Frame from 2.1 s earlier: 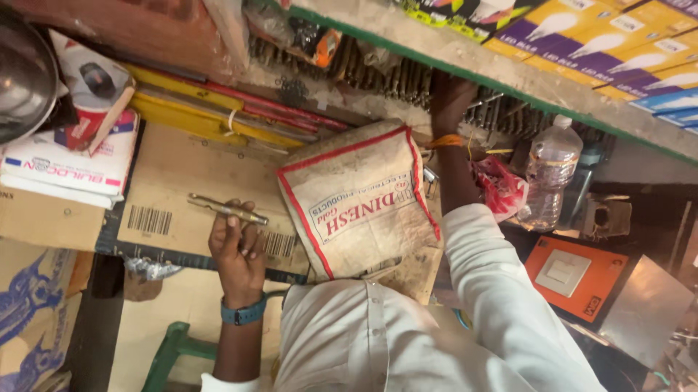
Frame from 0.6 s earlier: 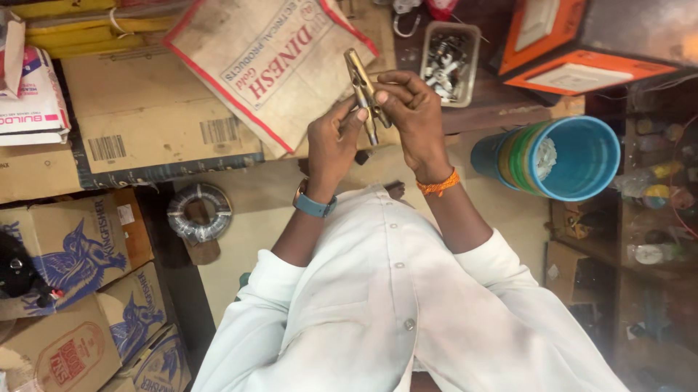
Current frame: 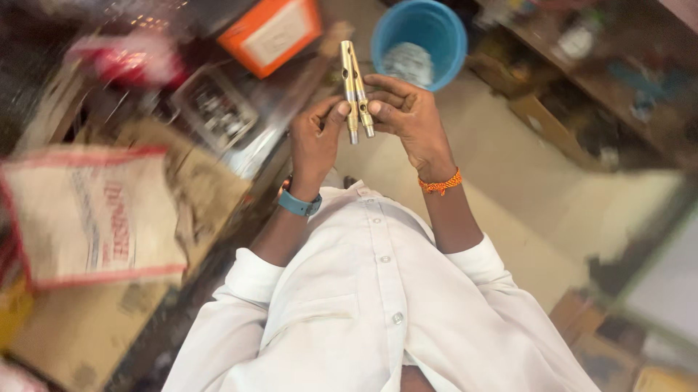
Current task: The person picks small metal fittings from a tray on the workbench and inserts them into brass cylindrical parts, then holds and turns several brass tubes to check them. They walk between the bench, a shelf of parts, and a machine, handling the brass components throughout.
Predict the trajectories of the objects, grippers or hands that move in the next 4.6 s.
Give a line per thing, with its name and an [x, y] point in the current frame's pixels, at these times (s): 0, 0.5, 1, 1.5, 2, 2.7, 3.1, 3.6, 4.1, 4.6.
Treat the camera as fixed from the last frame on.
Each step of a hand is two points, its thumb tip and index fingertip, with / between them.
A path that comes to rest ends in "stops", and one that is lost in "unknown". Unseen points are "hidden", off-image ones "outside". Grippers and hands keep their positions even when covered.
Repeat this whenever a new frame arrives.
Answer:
brass shaft with grey band: [350, 93] [565, 76] outside outside outside outside outside outside outside [648, 166]
brass shaft with holes: [361, 89] [587, 80] outside outside outside outside outside outside outside [633, 109]
left hand: [346, 103]/[350, 96] [556, 77]/[553, 83] outside outside outside outside outside outside outside [668, 181]/[646, 159]
right hand: [370, 103]/[366, 77] [583, 96]/[593, 81] outside outside outside outside outside outside outside [631, 98]/[617, 102]

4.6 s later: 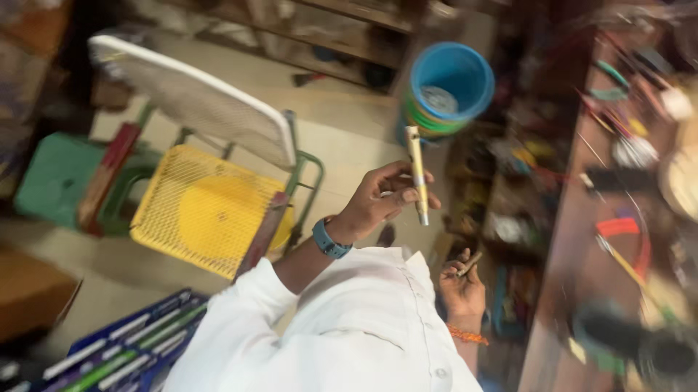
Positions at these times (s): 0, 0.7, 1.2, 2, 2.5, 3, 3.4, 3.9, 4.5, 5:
brass shaft with grey band: [418, 175] [316, 16] [163, 21] outside outside outside outside outside outside outside
brass shaft with holes: [469, 265] [376, 2] outside hidden hidden hidden hidden hidden hidden hidden
left hand: [411, 193]/[423, 177] [321, 25]/[322, 18] [181, 27]/[170, 21] outside outside outside outside outside outside outside
right hand: [477, 259]/[469, 248] [370, 9]/[368, 6] outside outside outside outside outside outside outside outside

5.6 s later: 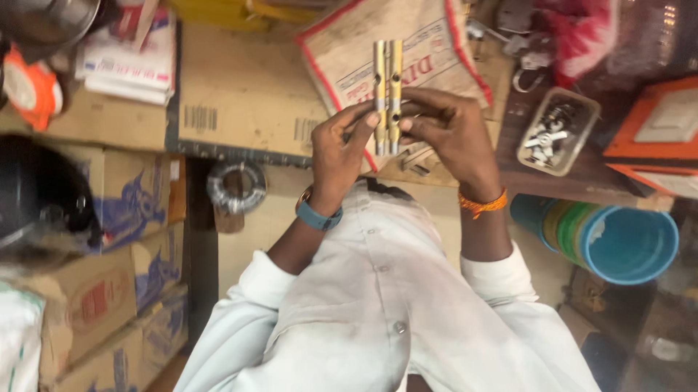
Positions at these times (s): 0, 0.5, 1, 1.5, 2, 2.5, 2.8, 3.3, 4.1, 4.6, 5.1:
brass shaft with grey band: [380, 97] [446, 137] [564, 264] outside outside outside outside outside outside outside outside
yellow brass shaft with holes: [395, 97] [476, 168] outside outside outside outside outside outside outside outside outside
left hand: [374, 115]/[377, 102] [429, 159]/[437, 150] [553, 265]/[557, 266] outside outside outside outside outside outside outside outside
right hand: [404, 123]/[401, 91] [460, 195]/[480, 169] outside outside outside outside outside outside outside outside outside

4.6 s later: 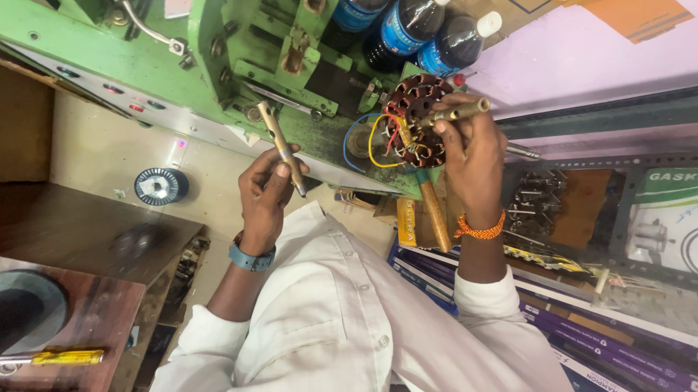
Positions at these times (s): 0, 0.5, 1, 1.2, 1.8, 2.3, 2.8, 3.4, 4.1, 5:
brass shaft with grey band: [282, 149] [280, 158] [249, 198] [227, 207] [226, 250] outside outside outside outside outside
yellow brass shaft with holes: [452, 113] [557, 164] [267, 187] [243, 199] [236, 241] outside outside outside outside outside
left hand: [286, 166]/[294, 147] [284, 175]/[294, 156] [260, 217]/[259, 189] [239, 222]/[231, 200] [236, 264]/[232, 249] outside outside outside outside outside
right hand: [438, 119]/[446, 103] [536, 165]/[552, 141] [273, 189]/[263, 167] [251, 204]/[240, 182] [242, 246]/[221, 229] outside outside outside outside outside

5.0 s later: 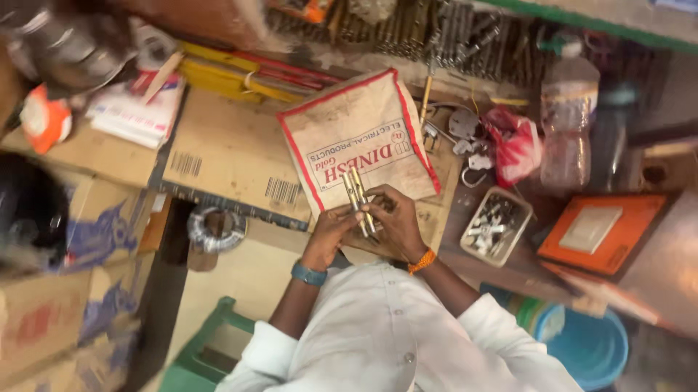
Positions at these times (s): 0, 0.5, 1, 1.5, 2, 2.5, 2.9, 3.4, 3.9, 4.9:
brass shaft with grey band: [356, 205] [318, 176] [275, 154] [269, 147] [263, 155] [259, 146] [295, 147] [342, 160] [356, 177] [352, 162]
yellow brass shaft with holes: [363, 200] [327, 176] [284, 152] [279, 144] [272, 151] [268, 144] [304, 146] [352, 160] [367, 176] [365, 162]
brass shaft with holes: hidden hidden hidden hidden hidden hidden [400, 125] [417, 150] [393, 172] [379, 159]
small crumpled plastic bag: [373, 9] [373, 9] [341, 57] [313, 100] [298, 78] stops
left hand: [362, 218]/[367, 211] [320, 189]/[323, 189] [283, 164]/[286, 164] [278, 160]/[276, 158] [273, 165]/[274, 161] [269, 160]/[272, 150] [299, 161]/[300, 161] [347, 176]/[356, 175] [360, 195]/[368, 186] [359, 182]/[367, 173]
right hand: [364, 208]/[364, 196] [366, 148]/[362, 139] [378, 18]/[393, 1] [328, 125]/[335, 102] [408, 41]/[409, 35] [418, 49]/[422, 36] [401, 162]/[397, 139] [413, 171]/[411, 151] [385, 193]/[390, 173] [382, 177]/[383, 160]

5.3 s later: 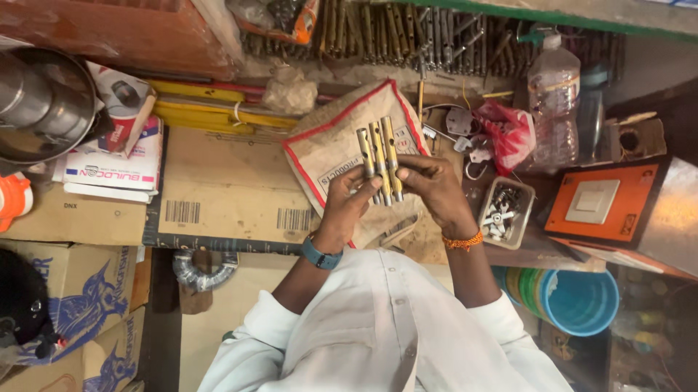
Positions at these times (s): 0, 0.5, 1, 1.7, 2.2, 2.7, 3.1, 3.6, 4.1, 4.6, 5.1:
brass shaft with grey band: [369, 166] [314, 177] [280, 155] [284, 157] [336, 170] [378, 175] [387, 184] [380, 185] [374, 184] [363, 188] [360, 200]
yellow brass shaft with holes: [381, 163] [323, 174] [288, 150] [291, 150] [348, 165] [390, 173] [400, 182] [394, 183] [388, 182] [377, 186] [374, 200]
brass shaft with holes: [393, 159] [397, 88] hidden hidden hidden hidden hidden hidden hidden hidden hidden
dull brass shaft with holes: hidden hidden hidden [401, 63] [432, 135] [424, 173] [411, 184] [406, 181] [402, 176] [389, 179] [390, 192]
left hand: [378, 181]/[382, 172] [324, 185]/[326, 179] [293, 162]/[296, 163] [295, 163]/[298, 166] [352, 184]/[355, 174] [391, 192]/[395, 181] [397, 205]/[397, 189] [394, 205]/[396, 190] [388, 202]/[391, 189] [378, 207]/[381, 193] [374, 219]/[379, 205]
right hand: [401, 173]/[393, 159] [396, 94]/[402, 105] [402, 36]/[413, 34] [411, 70]/[404, 71] [437, 159]/[425, 142] [427, 190]/[419, 171] [414, 203]/[413, 178] [411, 198]/[412, 174] [406, 193]/[408, 167] [395, 196]/[395, 171] [393, 212]/[397, 186]

